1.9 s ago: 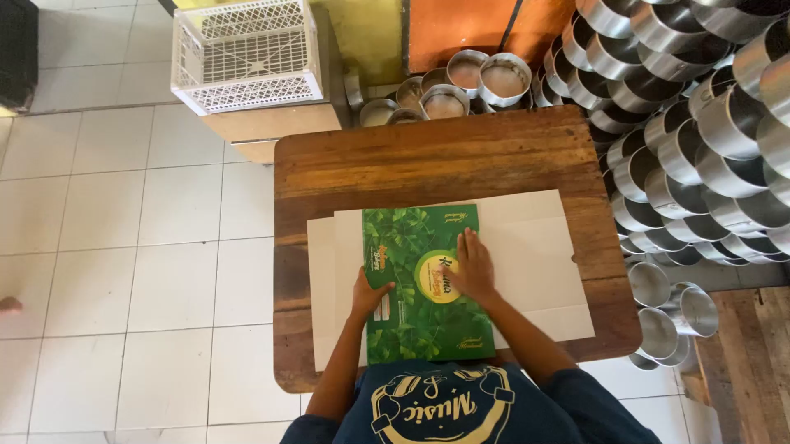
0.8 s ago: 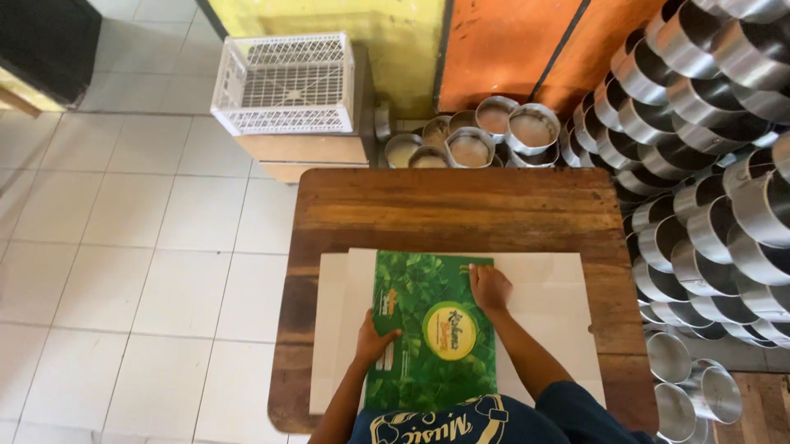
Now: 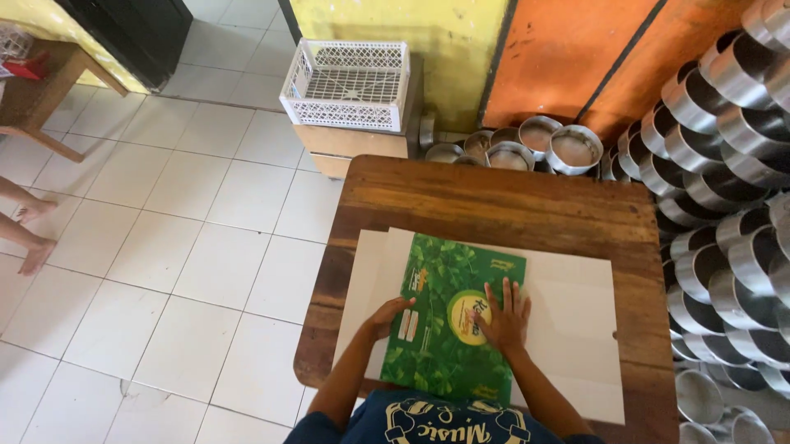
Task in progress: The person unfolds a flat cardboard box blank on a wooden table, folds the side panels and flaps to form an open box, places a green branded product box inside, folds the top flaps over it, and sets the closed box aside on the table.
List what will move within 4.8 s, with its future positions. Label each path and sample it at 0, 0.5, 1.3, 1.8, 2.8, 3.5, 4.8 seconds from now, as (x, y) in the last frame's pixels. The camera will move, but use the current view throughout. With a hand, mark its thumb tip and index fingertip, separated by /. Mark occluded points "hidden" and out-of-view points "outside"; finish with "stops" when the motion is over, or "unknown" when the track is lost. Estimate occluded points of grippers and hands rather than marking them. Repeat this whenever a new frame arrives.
green-printed cardboard box blanks: (449, 321) (473, 294) (485, 297) (482, 328) (484, 331) (517, 304) (458, 296)
left hand: (416, 298)/(410, 299) (457, 291)/(466, 288) (443, 304)/(447, 287) (431, 330)/(431, 314) (428, 341)/(432, 325) (538, 268)/(559, 260) (365, 328)/(360, 319)
right hand: (471, 311)/(488, 282) (540, 341)/(538, 323) (547, 355)/(552, 327) (534, 409)/(545, 364) (501, 320)/(518, 286) (658, 361)/(638, 346) (578, 321)/(584, 312)

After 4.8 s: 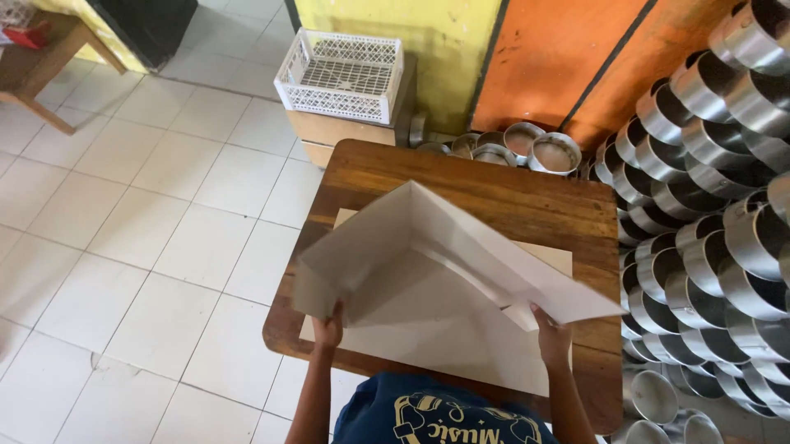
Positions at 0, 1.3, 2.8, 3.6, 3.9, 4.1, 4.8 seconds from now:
green-printed cardboard box blanks: (426, 271) (434, 295) (431, 291) (422, 293) (419, 294) (417, 292) (424, 293)
left hand: (335, 296)/(331, 289) (347, 270)/(338, 264) (435, 323)/(440, 286) stops
right hand: (534, 300)/(541, 293) (548, 322)/(557, 301) (514, 284)/(537, 267) (529, 288)/(533, 272) (546, 297)/(535, 282) (519, 296)/(533, 281) (522, 308)/(540, 289)

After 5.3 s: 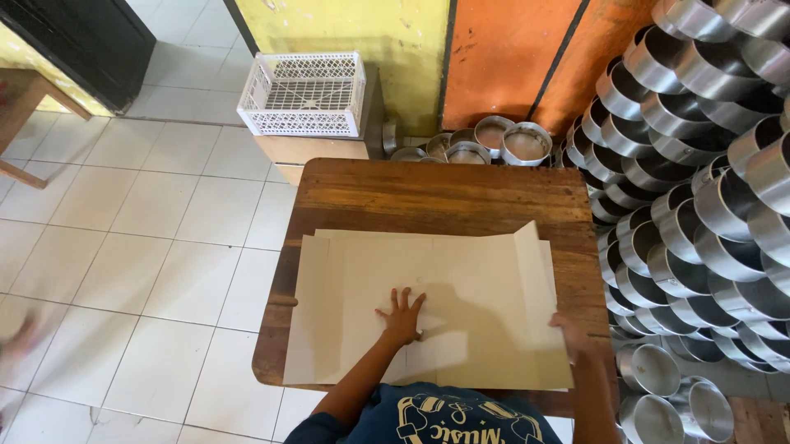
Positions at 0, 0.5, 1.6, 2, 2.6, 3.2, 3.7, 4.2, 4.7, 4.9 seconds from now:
green-printed cardboard box blanks: (422, 308) (386, 305) (379, 312) (376, 307) (380, 305) (381, 300) (384, 303) (382, 279) (379, 289) (383, 302)
left hand: (420, 339)/(422, 294) (425, 332)/(424, 289) (361, 299)/(339, 294) (372, 292)/(348, 285) (370, 296)/(329, 280) stops
right hand: (547, 320)/(535, 319) (461, 317)/(447, 291) (385, 329)/(399, 291) (397, 315)/(407, 284) (400, 300)/(420, 269) (394, 303)/(417, 270) (415, 241)/(428, 249) (399, 248)/(403, 223) (407, 243)/(411, 229) (406, 263)/(409, 246)

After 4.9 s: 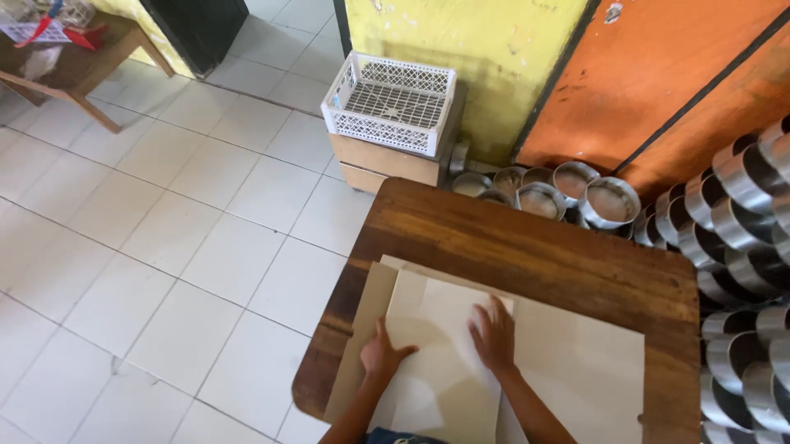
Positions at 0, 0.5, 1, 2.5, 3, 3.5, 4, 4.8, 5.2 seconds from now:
green-printed cardboard box blanks: (432, 358) (435, 352) (428, 367) (488, 363) (503, 365) (495, 355) (496, 355) (492, 349) (488, 357)
left hand: (417, 350)/(379, 316) (420, 350)/(386, 314) (393, 342)/(387, 331) (598, 398)/(595, 348) outside outside/(577, 442) outside outside outside
right hand: (468, 323)/(476, 304) (452, 355)/(469, 321) (483, 357)/(495, 330) outside outside outside outside (607, 407)/(607, 382) (601, 407)/(603, 379)

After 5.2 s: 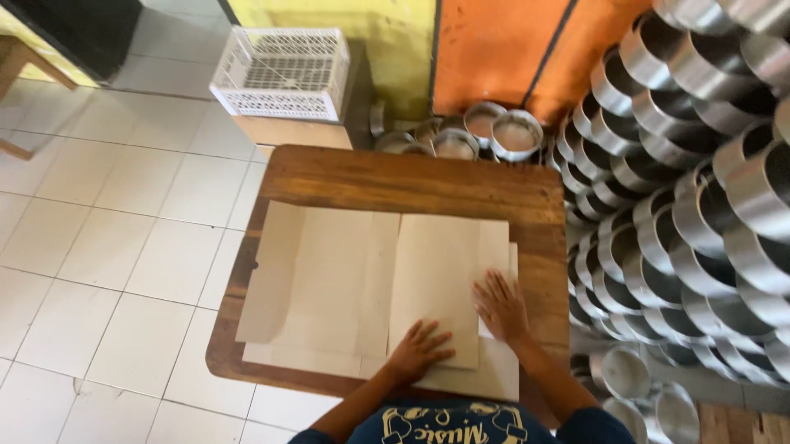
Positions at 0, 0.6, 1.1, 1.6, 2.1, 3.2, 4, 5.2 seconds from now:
left hand: (432, 360)/(454, 351) (406, 353)/(421, 329) (411, 347)/(424, 326) (413, 332)/(414, 325) (417, 313)/(404, 291) (397, 374)/(398, 321) (362, 364)/(368, 321) (342, 365)/(344, 321)
right hand: (477, 306)/(474, 283) (478, 303)/(478, 279) (441, 368)/(431, 331) (445, 336)/(444, 331) (438, 334)/(430, 305) (425, 331)/(427, 303) (380, 346)/(385, 334) (400, 309)/(399, 301)

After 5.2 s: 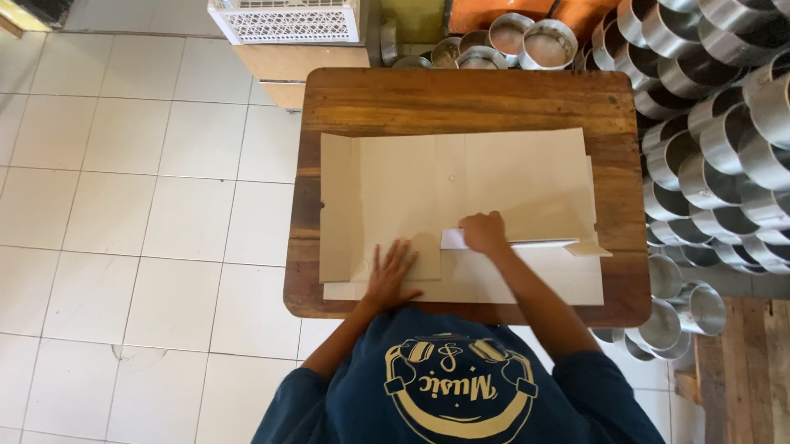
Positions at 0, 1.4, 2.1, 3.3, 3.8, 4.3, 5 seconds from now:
green-printed cardboard box blanks: (454, 200) (501, 193) (498, 189) (494, 193) (507, 191) (501, 175) (433, 197)
left hand: (422, 293)/(417, 251) (413, 233)/(407, 211) (384, 233)/(365, 217) (371, 242)/(390, 236) (406, 262)/(399, 245) (392, 231)/(372, 208) (417, 274)/(434, 242)
right hand: (467, 231)/(464, 225) (450, 241)/(437, 219) (424, 236)/(418, 213) (391, 236)/(391, 192) (379, 212)/(402, 173) (401, 194)/(389, 181) (517, 282)/(513, 290)

